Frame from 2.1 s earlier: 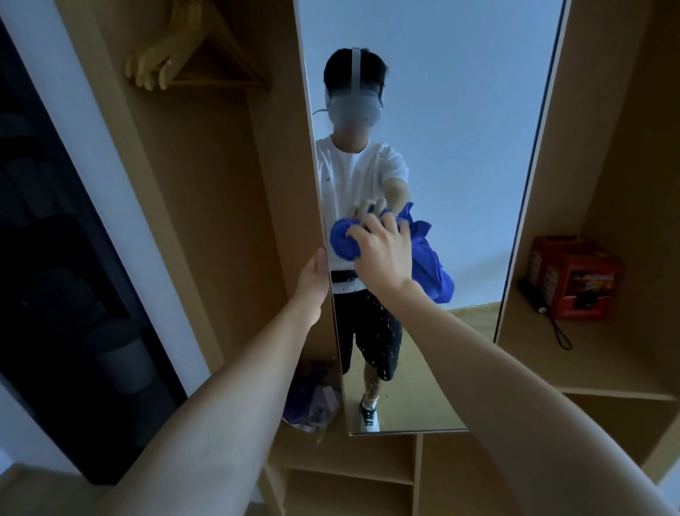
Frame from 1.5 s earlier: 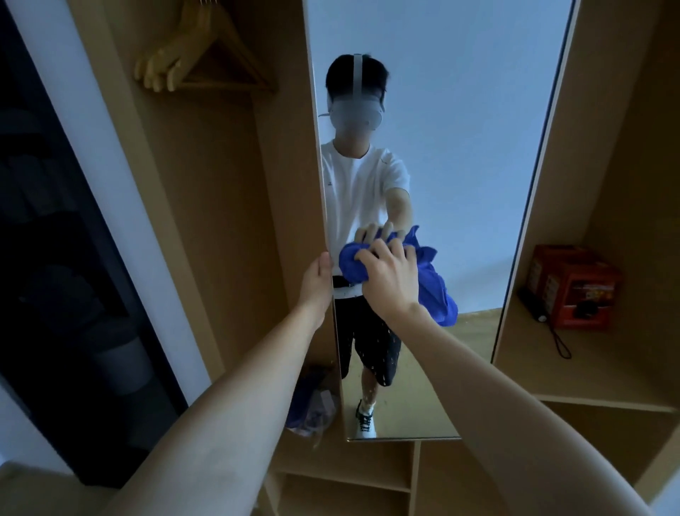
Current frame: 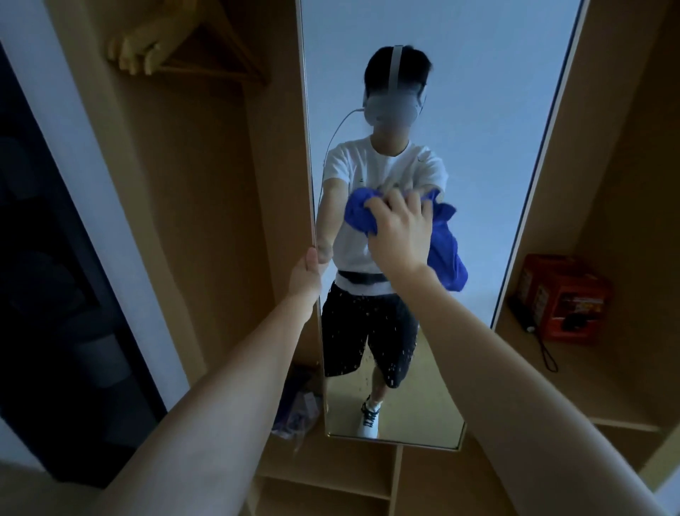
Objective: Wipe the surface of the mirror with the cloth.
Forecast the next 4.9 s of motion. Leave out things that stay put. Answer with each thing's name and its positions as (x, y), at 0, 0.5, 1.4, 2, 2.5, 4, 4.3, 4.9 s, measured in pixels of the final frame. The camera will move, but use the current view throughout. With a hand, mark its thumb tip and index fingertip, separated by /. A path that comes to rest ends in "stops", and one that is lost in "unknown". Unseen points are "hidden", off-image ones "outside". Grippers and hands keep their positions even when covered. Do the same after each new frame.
blue cloth: (410, 231) (417, 216) (427, 275) (428, 266) (436, 267) (445, 276) (452, 230) (452, 239)
right hand: (387, 227)/(378, 211) (397, 212)/(389, 196) (409, 278)/(400, 259) (411, 266)/(403, 248) (416, 262)/(410, 247) (425, 277)/(423, 259) (447, 222)/(445, 193) (449, 221)/(450, 194)

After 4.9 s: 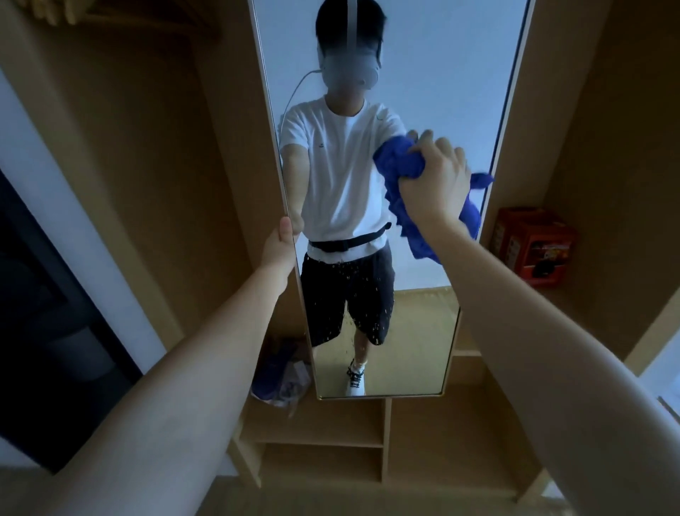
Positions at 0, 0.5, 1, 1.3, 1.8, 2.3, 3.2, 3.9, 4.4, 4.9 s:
blue cloth: (425, 193) (431, 187) (436, 182) (435, 247) (442, 257) (448, 249) (477, 190) (483, 232) (489, 218) (493, 171)
right hand: (422, 174)/(421, 146) (426, 169)/(424, 136) (433, 162)/(440, 132) (428, 228)/(426, 214) (434, 244)/(436, 227) (438, 231)/(443, 214) (477, 167)/(479, 142) (479, 223)/(473, 207) (485, 210)/(477, 194) (496, 158)/(490, 142)

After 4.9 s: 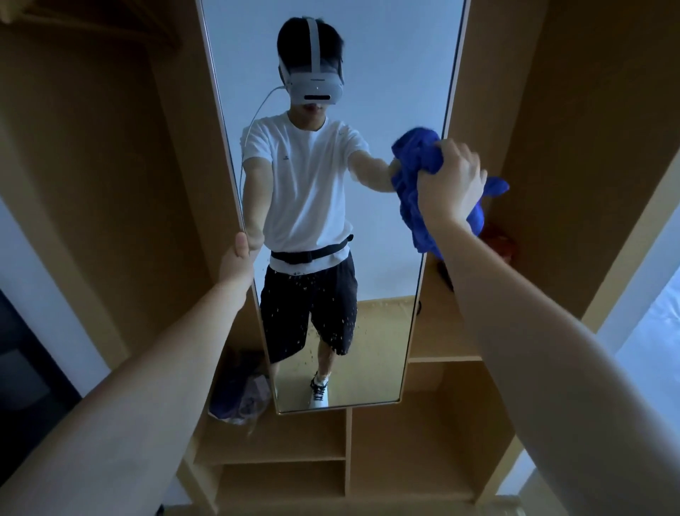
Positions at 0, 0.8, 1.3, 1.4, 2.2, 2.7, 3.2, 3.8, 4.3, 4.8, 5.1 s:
blue cloth: (435, 188) (414, 294) (400, 270) (399, 284) (385, 230) (363, 242) (343, 237) (338, 235) (332, 245) (330, 278) (317, 259)
left hand: (240, 231)/(243, 242) (239, 233)/(242, 241) (239, 235)/(243, 244) (240, 235)/(241, 243) (241, 237)/(244, 246) (241, 238)/(251, 246) (239, 239)/(259, 250) (243, 246)/(262, 258) stops
right hand: (437, 177)/(431, 162) (409, 280)/(402, 270) (392, 263)/(389, 250) (396, 272)/(390, 263) (383, 215)/(377, 206) (361, 233)/(355, 221) (342, 229)/(335, 222) (337, 224)/(330, 217) (330, 236)/(320, 228) (321, 271)/(311, 263) (304, 264)/(295, 255)

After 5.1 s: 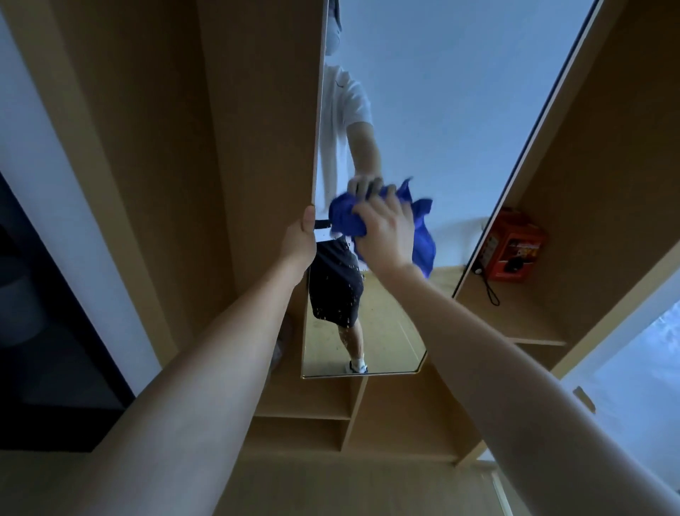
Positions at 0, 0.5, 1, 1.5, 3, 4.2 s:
blue cloth: (386, 227) (381, 194) (372, 198) (369, 215) (368, 284) (365, 283)
left hand: (310, 205)/(315, 217) (311, 205)/(317, 217) (312, 207)/(327, 220) (315, 205)/(331, 222) (311, 209)/(316, 223) (310, 213)/(312, 222)
right hand: (370, 231)/(363, 220) (378, 187)/(367, 172) (366, 192)/(354, 174) (360, 217)/(350, 199) (348, 289)/(339, 280) (349, 287)/(340, 273)

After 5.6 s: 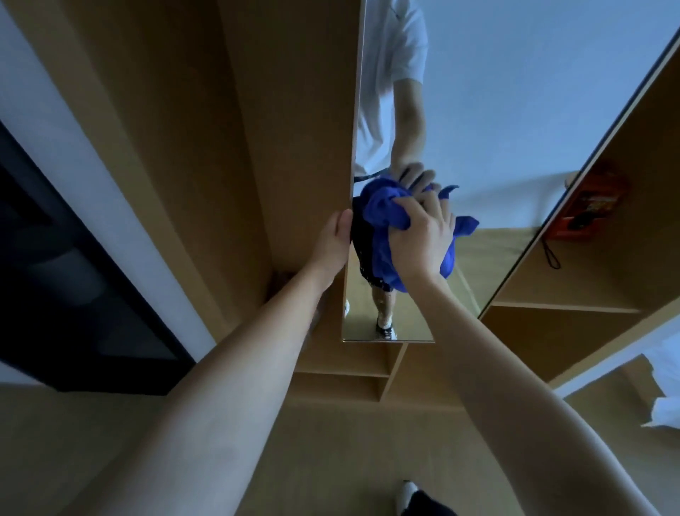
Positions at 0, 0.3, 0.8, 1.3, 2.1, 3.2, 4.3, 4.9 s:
blue cloth: (407, 229) (404, 265) (400, 258) (399, 239) (397, 276) (392, 270) (400, 262) (410, 269)
left hand: (347, 212)/(360, 220) (347, 214)/(354, 214) (354, 211)/(350, 217) (348, 222)/(355, 223) (349, 225)/(354, 229) (348, 203)/(364, 231) (349, 226)/(349, 240) (355, 222)/(363, 241)
right hand: (406, 224)/(397, 209) (387, 268)/(381, 259) (385, 259)/(375, 251) (390, 241)/(376, 227) (383, 276)/(375, 264) (377, 275)/(369, 263) (392, 259)/(385, 250) (399, 269)/(390, 262)

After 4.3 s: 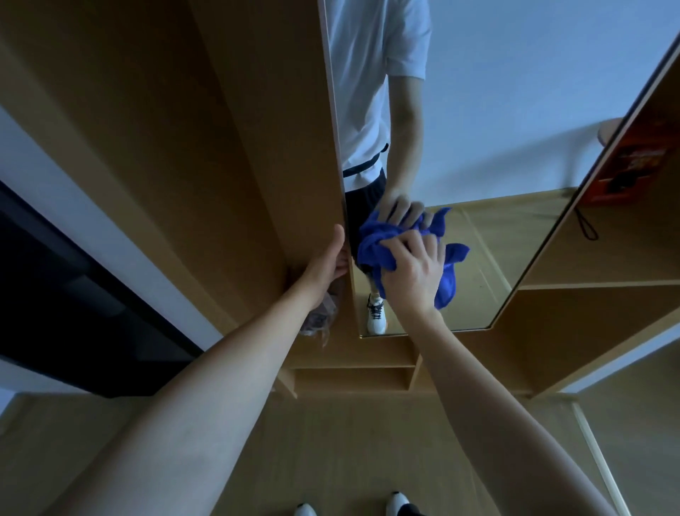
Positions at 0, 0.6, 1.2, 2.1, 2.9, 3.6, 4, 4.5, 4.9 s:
blue cloth: (408, 256) (421, 262) (441, 268) (448, 252) (469, 271) (484, 273) (485, 276) (492, 263) (503, 243)
left hand: (346, 223)/(351, 236) (353, 218)/(366, 236) (356, 214)/(351, 220) (346, 222)/(346, 224) (345, 226)/(343, 231) stops
right hand: (398, 254)/(390, 245) (408, 263)/(397, 256) (427, 267)/(421, 256) (461, 251)/(465, 234) (506, 265)/(513, 254) (535, 258)/(547, 255) (532, 261)/(541, 265) (539, 254)/(550, 254) (543, 231)/(556, 232)

